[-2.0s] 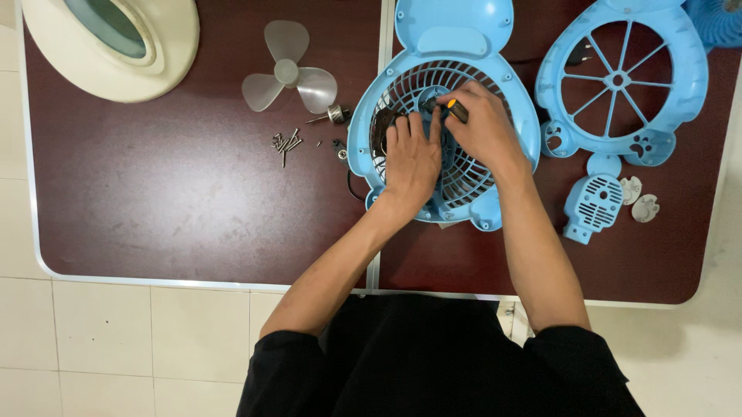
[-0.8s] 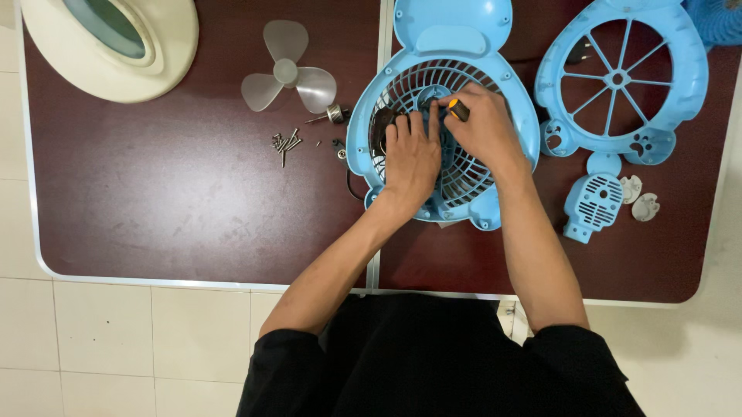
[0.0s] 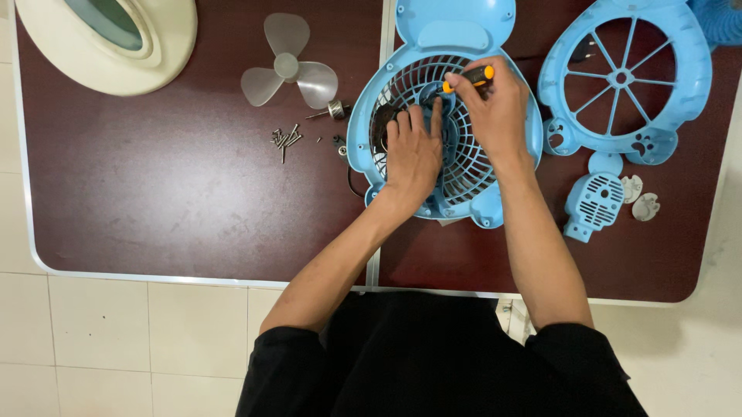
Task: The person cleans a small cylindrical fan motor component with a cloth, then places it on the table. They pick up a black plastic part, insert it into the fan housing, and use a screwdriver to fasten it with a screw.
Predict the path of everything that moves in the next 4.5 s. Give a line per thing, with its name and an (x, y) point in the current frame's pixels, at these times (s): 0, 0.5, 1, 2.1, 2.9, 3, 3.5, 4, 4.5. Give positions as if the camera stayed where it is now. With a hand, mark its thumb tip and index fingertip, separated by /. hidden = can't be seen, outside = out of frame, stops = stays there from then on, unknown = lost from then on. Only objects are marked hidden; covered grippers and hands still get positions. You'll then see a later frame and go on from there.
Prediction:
black and orange screwdriver: (460, 82) (460, 83) (459, 84) (452, 88) (448, 87) (448, 88) stops
right hand: (451, 76)/(469, 72) (449, 77)/(466, 75) (447, 78)/(467, 76) (437, 87)/(459, 77) (457, 84)/(452, 59) (452, 83)/(449, 61) (458, 82)/(448, 65) (468, 78)/(459, 63) (456, 83)/(451, 71)

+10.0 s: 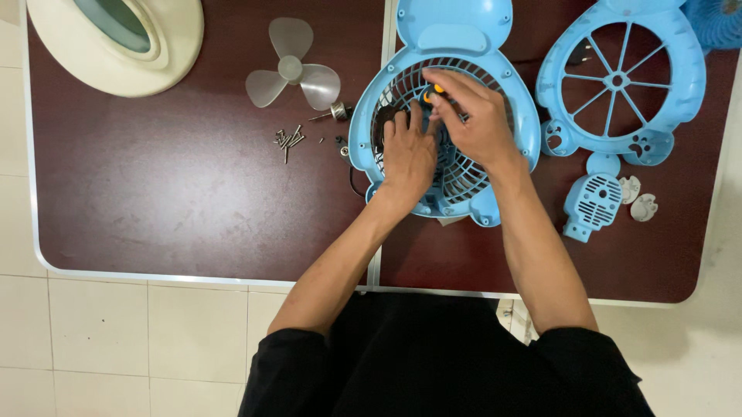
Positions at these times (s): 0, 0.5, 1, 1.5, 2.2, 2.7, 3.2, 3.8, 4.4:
black and orange screwdriver: (430, 95) (435, 89) (430, 91) (433, 90) (433, 92) (465, 93) (462, 94) (466, 94) (461, 89)
left hand: (429, 139)/(433, 112) (425, 141)/(435, 101) (426, 137)/(432, 107) (424, 140)/(432, 109) (424, 140)/(432, 108) (420, 139)/(432, 101) (441, 155)/(438, 148) (274, 164)/(267, 159) (288, 161)/(281, 143)
right hand: (438, 96)/(429, 73) (442, 89)/(435, 75) (437, 91)/(428, 67) (437, 87)/(431, 74) (434, 89)/(432, 72) (475, 91)/(479, 65) (478, 90)/(480, 67) (488, 83)/(487, 63) (485, 78)/(489, 70)

